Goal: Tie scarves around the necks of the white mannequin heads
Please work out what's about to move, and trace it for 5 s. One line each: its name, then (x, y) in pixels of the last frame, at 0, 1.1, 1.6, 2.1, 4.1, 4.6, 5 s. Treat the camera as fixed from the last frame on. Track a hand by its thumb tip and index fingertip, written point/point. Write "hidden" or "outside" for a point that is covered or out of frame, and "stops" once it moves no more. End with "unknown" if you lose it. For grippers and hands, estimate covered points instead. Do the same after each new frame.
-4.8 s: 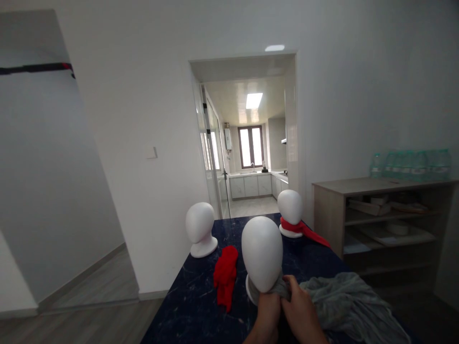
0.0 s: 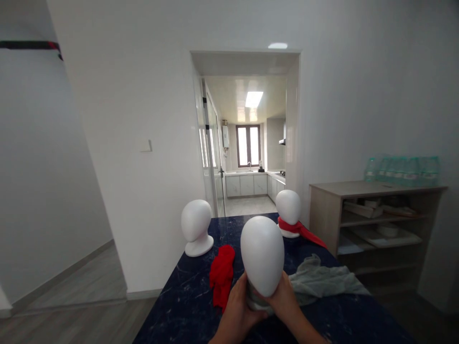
white mannequin head: (262, 257) hidden (306, 230) stops
gray scarf: (316, 282) hidden (302, 250) (311, 256) stops
white mannequin head: (196, 226) (196, 226) (196, 226) (196, 226) (197, 226) (185, 231) (188, 243)
red scarf: (222, 273) (222, 273) (222, 273) (222, 273) (222, 273) (221, 272) (248, 280)
left hand: (261, 318)/(251, 270) (257, 297)/(249, 269) (256, 298)/(250, 271) (255, 295)/(251, 273) (204, 240)/(194, 236) (200, 247)/(187, 239) (201, 261)/(188, 252)

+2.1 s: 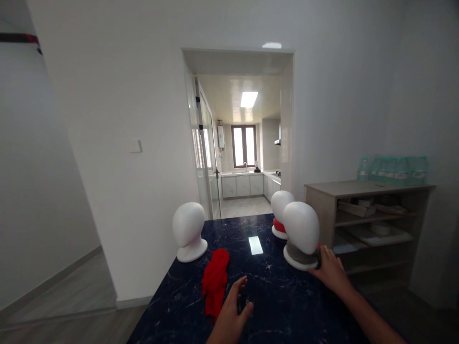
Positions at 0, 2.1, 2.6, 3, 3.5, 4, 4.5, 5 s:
white mannequin head: (189, 229) (190, 229) (176, 236) (179, 249) (236, 265) (235, 261) (234, 268) (234, 268)
red scarf: (215, 280) (215, 280) (215, 278) (242, 286) (312, 323) (313, 323) (315, 337) (319, 333)
left hand: (250, 302)/(246, 279) (197, 244)/(187, 241) (192, 252)/(178, 244) (193, 268)/(180, 259) (244, 292)/(230, 272) (237, 313)/(223, 282) outside/(300, 324) unknown
right hand: (313, 267)/(317, 248) (303, 310)/(299, 305) (217, 294)/(209, 274) (257, 282)/(252, 282) (336, 334)/(327, 326) (344, 331)/(332, 327) (315, 330)/(312, 329) (323, 334)/(320, 332)

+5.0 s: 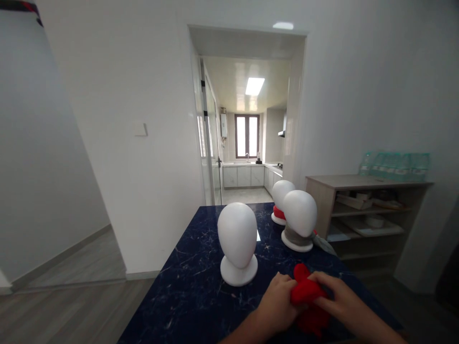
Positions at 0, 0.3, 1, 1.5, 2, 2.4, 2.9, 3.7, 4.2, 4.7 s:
red scarf: (308, 296) (297, 271) (265, 252) (253, 252) (248, 273) (252, 291) (258, 292) (264, 265) (333, 259) (307, 234)
right hand: (312, 296)/(310, 295) (313, 259)/(305, 259) (290, 276)/(288, 276) (313, 239)/(312, 243) (308, 258)/(312, 266) (327, 289)/(327, 281) (329, 249)/(323, 248) (276, 256)/(269, 257) (339, 199)/(340, 210) (300, 202)/(298, 204)

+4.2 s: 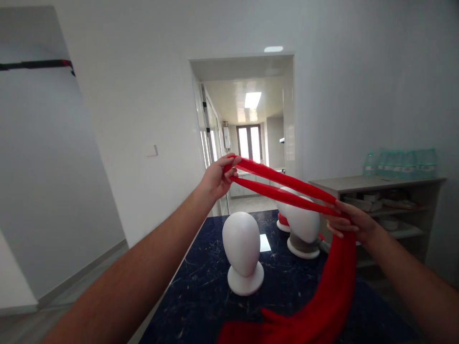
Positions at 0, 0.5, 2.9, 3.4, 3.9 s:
red scarf: (334, 263) (310, 239) (298, 290) (298, 289) (263, 284)
left hand: (237, 162)/(236, 157) (213, 182)/(216, 184) (265, 276)/(262, 273) (259, 277)/(260, 272) (249, 284)/(252, 281)
right hand: (331, 203)/(333, 214) (299, 208)/(297, 210) (256, 293)/(254, 283) (272, 278)/(268, 278) (272, 272)/(268, 272)

